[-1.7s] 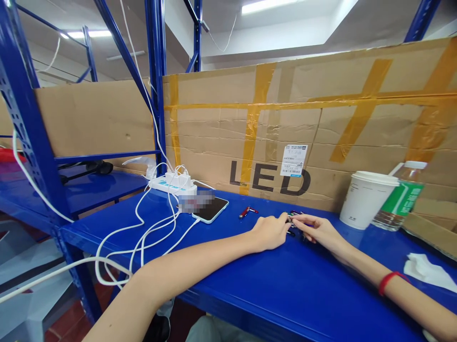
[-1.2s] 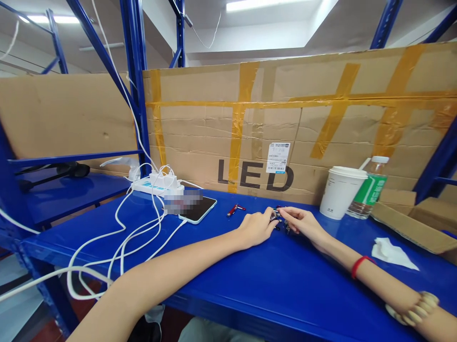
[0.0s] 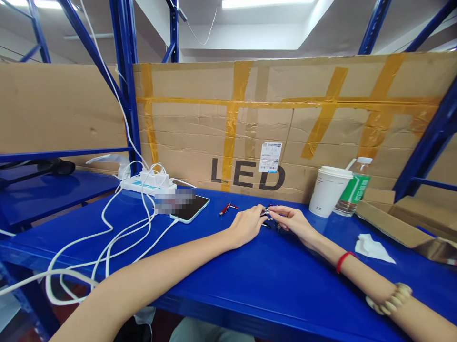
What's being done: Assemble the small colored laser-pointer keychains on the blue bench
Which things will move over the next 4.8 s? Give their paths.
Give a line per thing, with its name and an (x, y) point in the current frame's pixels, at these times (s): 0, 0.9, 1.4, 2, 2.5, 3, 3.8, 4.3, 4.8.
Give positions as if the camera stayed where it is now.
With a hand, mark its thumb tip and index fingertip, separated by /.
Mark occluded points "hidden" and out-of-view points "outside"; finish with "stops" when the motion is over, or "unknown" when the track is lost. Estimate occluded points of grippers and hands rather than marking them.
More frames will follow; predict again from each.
left hand: (268, 216)/(265, 214) (268, 215)/(270, 213) (265, 214)/(268, 212) (266, 214)/(269, 214) (266, 214)/(269, 214) (266, 214)/(270, 213) (268, 222)/(274, 222) stops
right hand: (270, 214)/(267, 210) (271, 214)/(267, 210) (270, 216)/(266, 209) (271, 215)/(266, 211) (271, 215)/(266, 211) (271, 216)/(268, 213) (273, 223)/(273, 222) stops

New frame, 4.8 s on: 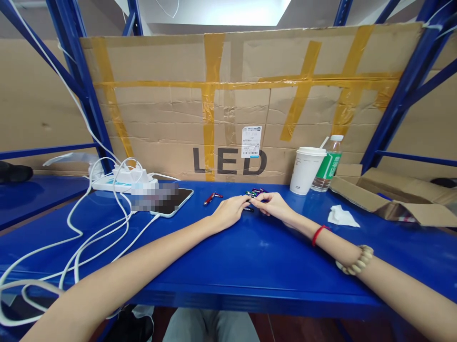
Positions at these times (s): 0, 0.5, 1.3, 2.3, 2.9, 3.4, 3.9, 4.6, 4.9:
black laser pointer barrel: (248, 200) (248, 198) (250, 204) (247, 197) (240, 193) (245, 197) stops
left hand: (249, 203)/(253, 203) (249, 200)/(257, 198) (251, 209)/(252, 208) (249, 202)/(252, 199) (243, 195)/(244, 194) (248, 199)/(249, 197) (249, 200)/(250, 196) (250, 200)/(250, 202) (250, 200)/(252, 199)
right hand: (250, 200)/(252, 206) (252, 199)/(253, 204) (253, 209)/(256, 211) (252, 196)/(256, 203) (261, 195)/(253, 191) (258, 201)/(254, 199) (266, 187)/(264, 182) (254, 196)/(251, 194) (252, 198)/(249, 194)

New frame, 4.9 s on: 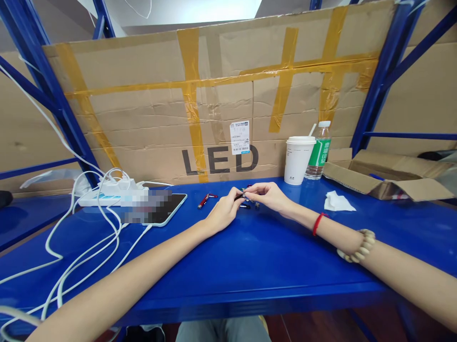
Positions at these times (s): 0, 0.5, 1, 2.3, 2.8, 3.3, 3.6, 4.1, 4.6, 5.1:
black laser pointer barrel: (239, 196) (241, 196) (241, 200) (236, 202) (234, 200) (240, 202) (239, 200) (239, 201) (244, 205) (239, 195)
left hand: (243, 198)/(246, 197) (242, 197)/(247, 196) (245, 202)/(246, 203) (234, 201)/(239, 201) (231, 199)/(236, 189) (251, 206)/(248, 199) (242, 201)/(250, 200) (238, 203)/(239, 202) (254, 208)/(243, 210) (242, 196)/(243, 198)
right hand: (246, 196)/(242, 192) (248, 196)/(244, 191) (246, 200)/(247, 202) (265, 188)/(260, 186) (270, 193)/(271, 188) (252, 181)/(245, 178) (246, 186)/(237, 177) (256, 198)/(250, 197) (256, 198)/(255, 198) (254, 192)/(252, 193)

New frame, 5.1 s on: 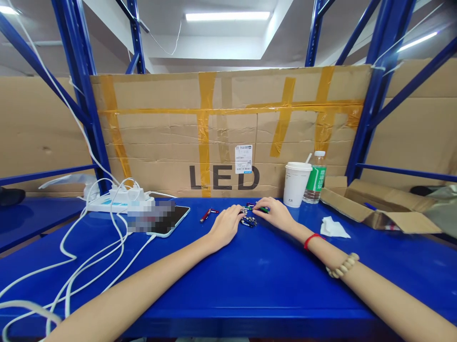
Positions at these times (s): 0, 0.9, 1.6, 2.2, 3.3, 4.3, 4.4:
black laser pointer barrel: (241, 213) (240, 213) (239, 213) (232, 207) (238, 212) stops
left hand: (243, 214)/(244, 216) (242, 214)/(244, 216) (239, 215)/(244, 216) (234, 209)/(235, 211) (244, 214)/(244, 212) stops
right hand: (254, 212)/(253, 212) (244, 211)/(244, 213) (240, 215)/(243, 215) (242, 219)/(241, 212) (247, 206)/(243, 205) (247, 223)/(245, 222) (247, 224)/(245, 223)

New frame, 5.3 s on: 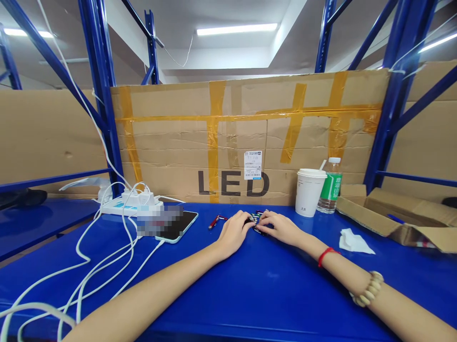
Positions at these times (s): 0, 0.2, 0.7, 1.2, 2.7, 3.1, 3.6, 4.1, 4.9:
right hand: (258, 227)/(257, 231) (256, 233)/(256, 232) (260, 229)/(258, 232) (258, 233)/(255, 231) (263, 225)/(260, 226) (260, 230)/(260, 230) (255, 218)/(255, 219) (260, 226)/(270, 235) (256, 234)/(254, 233)

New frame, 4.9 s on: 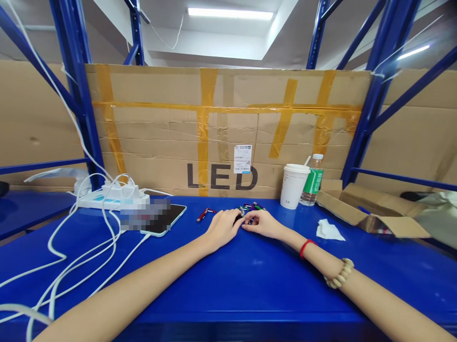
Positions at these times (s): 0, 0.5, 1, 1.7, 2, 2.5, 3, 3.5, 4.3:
black laser pointer barrel: (239, 218) (238, 218) (239, 218) (239, 213) (239, 213) (239, 214) (241, 212) stops
left hand: (244, 218)/(242, 219) (244, 218)/(242, 218) (243, 218)/(241, 217) (242, 216)/(239, 218) (241, 215)/(239, 218) (242, 215)/(240, 216) (244, 215)/(247, 213) (242, 215)/(245, 214) (240, 212)/(246, 207)
right hand: (243, 226)/(242, 224) (243, 222)/(240, 223) (242, 223)/(242, 224) (247, 222)/(243, 223) (245, 222)/(245, 221) (246, 225)/(246, 223) (246, 221)/(250, 222) (249, 206)/(248, 204) (248, 208)/(248, 203)

